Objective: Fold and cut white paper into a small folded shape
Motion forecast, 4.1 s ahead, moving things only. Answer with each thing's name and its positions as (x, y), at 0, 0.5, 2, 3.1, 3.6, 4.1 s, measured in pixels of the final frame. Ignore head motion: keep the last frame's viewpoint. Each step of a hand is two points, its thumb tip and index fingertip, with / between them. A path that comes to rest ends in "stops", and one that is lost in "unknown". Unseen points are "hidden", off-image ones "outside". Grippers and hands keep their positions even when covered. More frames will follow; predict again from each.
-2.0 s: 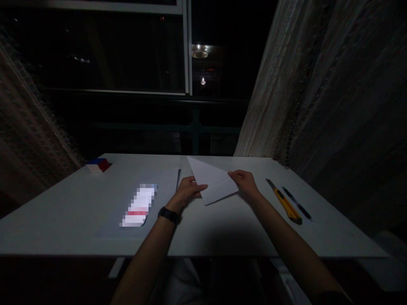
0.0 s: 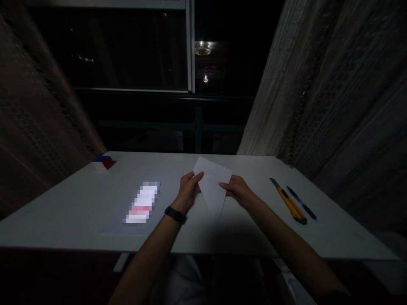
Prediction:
folded white paper: (214, 182) (226, 192) (229, 193) (231, 190) (229, 190) (227, 193)
left hand: (205, 175)/(204, 174) (214, 187)/(213, 183) (212, 187)/(213, 185) (205, 184)/(210, 181) (209, 186)/(212, 180) (206, 184)/(210, 179)
right hand: (220, 184)/(220, 178) (228, 188)/(223, 179) (231, 187)/(224, 180) (238, 184)/(232, 180) (235, 184)/(228, 179) (234, 186)/(228, 181)

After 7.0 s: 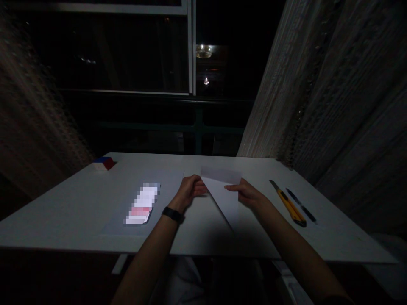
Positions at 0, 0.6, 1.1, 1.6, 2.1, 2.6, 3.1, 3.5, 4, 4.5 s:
folded white paper: (223, 190) (219, 192) (213, 201) (212, 207) (217, 194) (219, 187) (216, 187) stops
left hand: (202, 180)/(205, 181) (206, 180)/(208, 182) (211, 180)/(212, 185) unknown
right hand: (227, 189)/(221, 178) (223, 189)/(218, 179) (220, 185)/(214, 177) (219, 186)/(218, 189) (223, 184)/(219, 180) (224, 168)/(224, 171) (222, 175)/(221, 176) (223, 181)/(222, 181) (226, 179)/(224, 178) (223, 177)/(222, 177)

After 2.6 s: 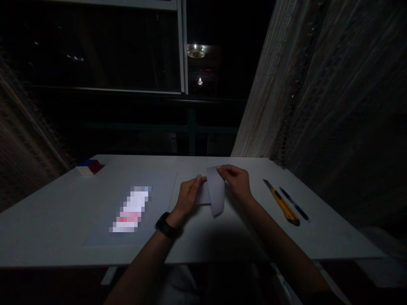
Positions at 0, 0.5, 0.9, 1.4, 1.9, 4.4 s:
folded white paper: (212, 190) (210, 190) (211, 189) (210, 190) (210, 187) (209, 206)
left hand: (204, 180)/(210, 183) (211, 186)/(209, 187) (205, 186)/(209, 184) (209, 187)/(210, 186) (209, 186)/(209, 186) (208, 190)/(210, 193)
right hand: (218, 170)/(217, 172) (215, 177)/(215, 177) (217, 183)/(216, 183) (219, 181)/(218, 180) (217, 179)/(215, 178) (209, 190)/(205, 190)

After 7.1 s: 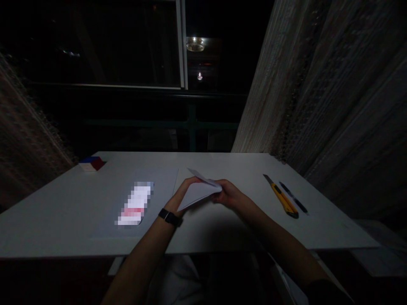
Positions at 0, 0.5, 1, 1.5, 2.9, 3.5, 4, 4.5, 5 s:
left hand: (203, 179)/(204, 184) (202, 179)/(206, 183) (200, 178)/(202, 182) (204, 183)/(207, 187) (207, 187)/(206, 186) (201, 176)/(195, 177) (201, 177)/(197, 183) (199, 175)/(196, 183) (197, 174)/(193, 181)
right hand: (210, 184)/(207, 184) (210, 184)/(208, 184) (211, 182)/(208, 184) (214, 180)/(213, 185) (213, 182)/(212, 190) (211, 183)/(212, 190) (208, 190)/(210, 196) (207, 192)/(210, 199) (205, 192)/(209, 201)

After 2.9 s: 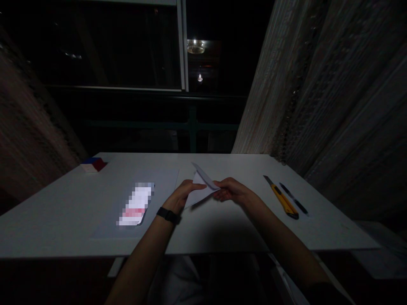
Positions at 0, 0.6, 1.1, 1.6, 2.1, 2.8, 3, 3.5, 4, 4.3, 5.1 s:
folded white paper: (203, 187) (201, 188) (199, 188) (199, 188) (199, 187) (198, 188) (198, 190) (201, 189) (202, 189) (204, 191) (208, 194)
left hand: (207, 187)/(206, 187) (201, 176)/(195, 178) (201, 178)/(198, 183) (199, 176)/(197, 184) (198, 175)/(194, 181) (197, 175)/(194, 185) (199, 176)/(194, 185) (203, 175)/(198, 184) (209, 185)/(204, 183) (209, 187)/(205, 186) (213, 191)/(211, 188)
right hand: (214, 183)/(212, 190) (212, 183)/(212, 191) (209, 190)/(211, 197) (208, 193)/(210, 199) (205, 193)/(210, 201) (205, 194)/(212, 202) (206, 196)/(212, 204) (208, 195)/(214, 200) (208, 190)/(214, 194) (210, 189)/(216, 192) (213, 185)/(219, 188)

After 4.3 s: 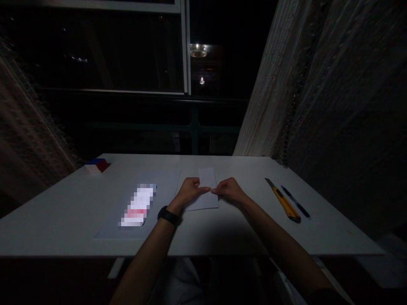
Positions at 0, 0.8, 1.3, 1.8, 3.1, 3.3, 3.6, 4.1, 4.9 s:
folded white paper: (205, 192) (210, 196) (210, 194) (210, 194) (209, 201) (209, 201) (208, 202) (209, 207) (203, 198)
left hand: (211, 189)/(207, 188) (214, 193)/(213, 190) (213, 191)/(210, 192) (214, 192)/(211, 192) (214, 191)/(213, 193) (213, 188)/(211, 194) (212, 189)/(208, 195) (214, 192)/(210, 197) (207, 181)/(202, 190)
right hand: (211, 191)/(217, 194) (214, 187)/(220, 190) (216, 186)/(219, 188) (217, 184)/(220, 187) (215, 176)/(219, 189) (214, 177)/(219, 189) (213, 178)/(218, 189) (213, 179)/(218, 188) (209, 184)/(216, 194)

